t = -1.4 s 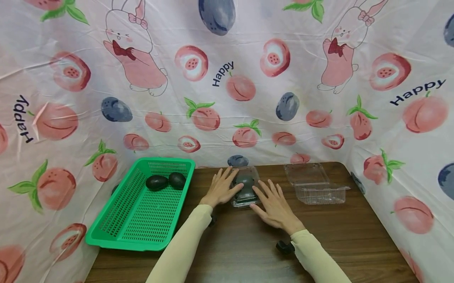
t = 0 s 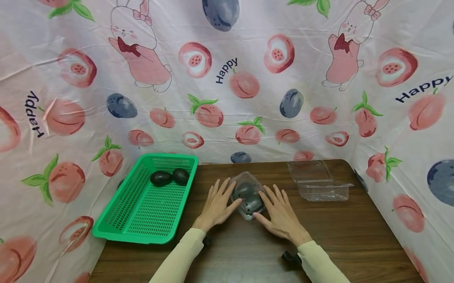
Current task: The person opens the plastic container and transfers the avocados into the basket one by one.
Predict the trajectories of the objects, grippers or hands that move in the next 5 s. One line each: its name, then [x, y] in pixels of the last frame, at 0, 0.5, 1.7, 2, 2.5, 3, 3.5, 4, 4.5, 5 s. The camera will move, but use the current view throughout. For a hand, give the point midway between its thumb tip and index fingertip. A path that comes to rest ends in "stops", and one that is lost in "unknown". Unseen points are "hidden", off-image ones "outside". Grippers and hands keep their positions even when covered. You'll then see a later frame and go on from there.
clear plastic clamshell container: [248, 196] [248, 200] [247, 213] [247, 215] stops
dark green avocado: [245, 191] [243, 197] [240, 211] [239, 215] stops
right hand: [249, 202] [249, 205] [247, 213] stops

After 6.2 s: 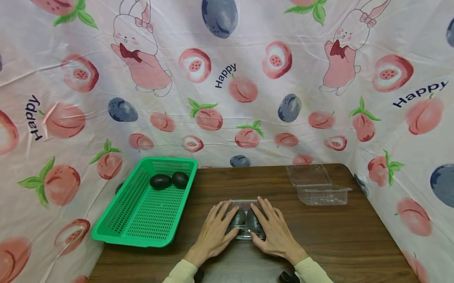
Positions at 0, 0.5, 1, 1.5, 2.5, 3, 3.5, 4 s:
clear plastic clamshell container: [245, 221] [246, 221] [245, 220] [246, 220] [246, 217] [246, 215] [244, 212] [243, 210]
left hand: [230, 216] [230, 214] [230, 216] [229, 215] [223, 206] [224, 197] [225, 190] [225, 183]
right hand: [244, 218] [244, 217] [244, 217] [243, 214] [253, 204] [260, 207] [257, 216] [253, 218]

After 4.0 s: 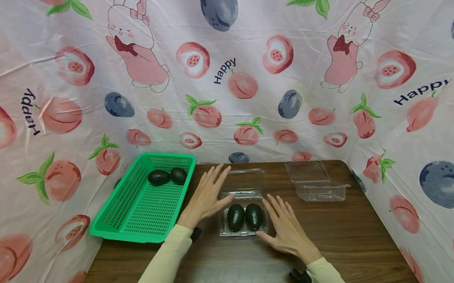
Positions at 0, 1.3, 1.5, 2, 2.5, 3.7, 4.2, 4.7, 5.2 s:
left hand: [224, 180] [224, 170] [224, 169] [225, 169] [225, 171] [226, 178] [229, 184] [232, 194] [235, 205]

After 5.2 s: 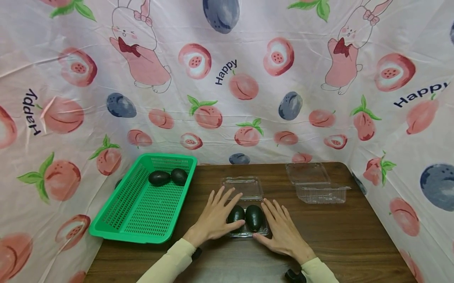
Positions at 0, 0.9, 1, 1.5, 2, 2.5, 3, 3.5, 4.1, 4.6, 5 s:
dark green avocado: [236, 218] [236, 218] [236, 218] [238, 218] [238, 218] [238, 217] [238, 216] [237, 215] [235, 209] stops

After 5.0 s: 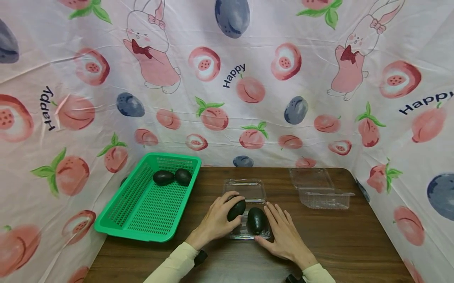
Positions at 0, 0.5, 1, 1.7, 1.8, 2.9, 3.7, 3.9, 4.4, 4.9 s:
dark green avocado: [236, 210] [234, 210] [232, 207] [224, 198] [222, 197] [203, 188] [188, 177] [185, 177] [180, 177] [179, 179]
left hand: [236, 206] [234, 206] [232, 203] [223, 194] [221, 193] [202, 185] [185, 176] [183, 174] [178, 174] [176, 176]

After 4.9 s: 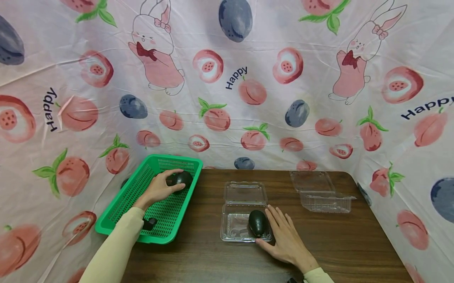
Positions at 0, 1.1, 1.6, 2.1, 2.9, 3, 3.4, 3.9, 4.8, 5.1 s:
dark green avocado: [180, 180] [179, 188] [179, 191] [179, 192] [179, 193] [179, 193] [179, 193] [179, 193] [179, 193] hidden
left hand: [177, 177] [176, 186] [175, 189] [175, 189] [175, 185] [175, 185] [175, 183] [174, 181] [185, 175] [192, 175]

